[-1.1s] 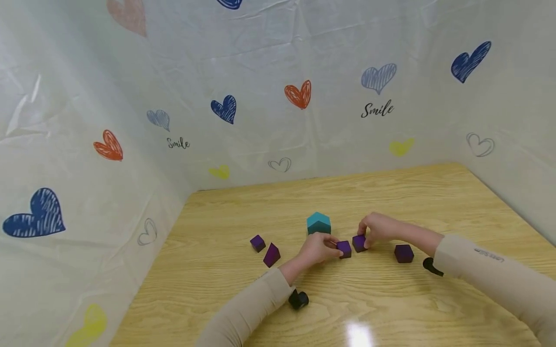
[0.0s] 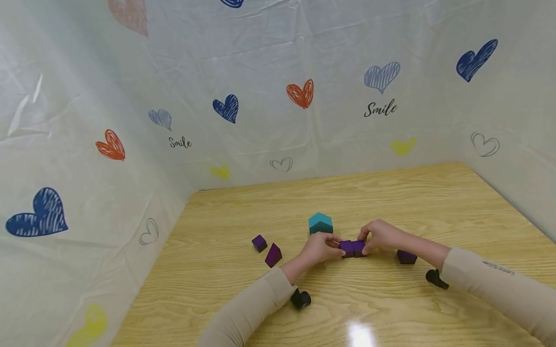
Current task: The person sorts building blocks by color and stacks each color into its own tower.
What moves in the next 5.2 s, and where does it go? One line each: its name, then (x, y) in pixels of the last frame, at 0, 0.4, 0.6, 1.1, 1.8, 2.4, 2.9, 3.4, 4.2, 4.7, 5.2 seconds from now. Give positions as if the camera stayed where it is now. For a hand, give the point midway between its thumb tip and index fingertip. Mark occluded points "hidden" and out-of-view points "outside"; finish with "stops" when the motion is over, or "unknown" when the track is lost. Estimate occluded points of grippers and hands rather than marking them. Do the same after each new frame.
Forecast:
purple cube block: (407, 257) (407, 257) (407, 257) (407, 257) (406, 254) (403, 251) (379, 242) (368, 239) (360, 240) stops
right hand: (360, 252) (360, 251) (359, 251) (385, 223) (409, 256) (404, 254) (380, 243) (369, 240) (360, 242) stops

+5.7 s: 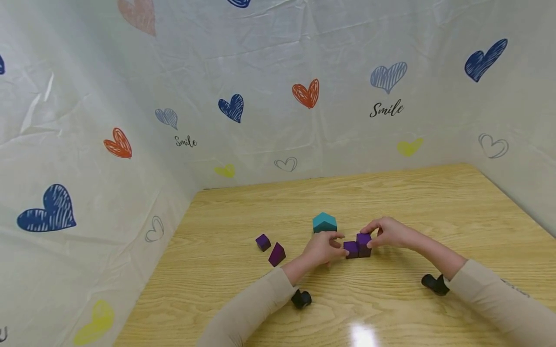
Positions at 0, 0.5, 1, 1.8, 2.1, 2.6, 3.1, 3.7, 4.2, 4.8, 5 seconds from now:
purple cube block: (263, 242) (263, 242) (262, 243) (261, 238) (268, 229) (302, 225) (324, 228) (343, 237) (350, 242) stops
left hand: (347, 247) (288, 225) (258, 241) (257, 239) (265, 232) (298, 226) (322, 230) (341, 239) (349, 244) stops

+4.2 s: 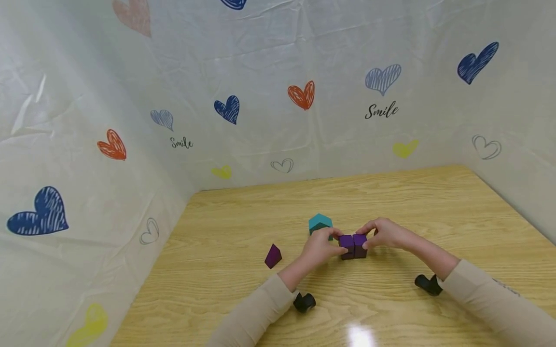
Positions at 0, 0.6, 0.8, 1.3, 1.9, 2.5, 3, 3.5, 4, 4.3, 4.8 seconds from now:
purple triangular block: (273, 255) (273, 255) (273, 255) (273, 255) (273, 255) (273, 255) (275, 255) (275, 254) (286, 251) (296, 241) (302, 234)
left hand: (345, 245) (345, 245) (345, 245) (344, 245) (339, 242) (271, 240) (271, 262) (270, 263) (282, 259) (291, 249) (303, 231)
right hand: (360, 244) (362, 242) (365, 244) (364, 245) (366, 241) (350, 235) (328, 250) (338, 235) (360, 243) stops

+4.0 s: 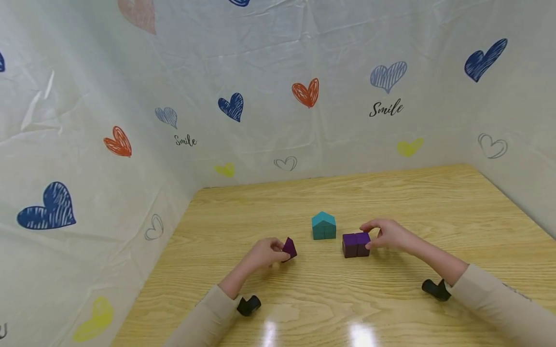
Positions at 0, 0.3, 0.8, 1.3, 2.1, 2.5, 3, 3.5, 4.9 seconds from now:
purple triangular block: (289, 249) (299, 239) (306, 232) (323, 248) (341, 279) (343, 280) (337, 280) (331, 274) (347, 232)
left hand: (285, 256) (294, 246) (306, 228) (309, 233) (331, 260) (341, 273) (336, 282) (326, 280) (345, 234)

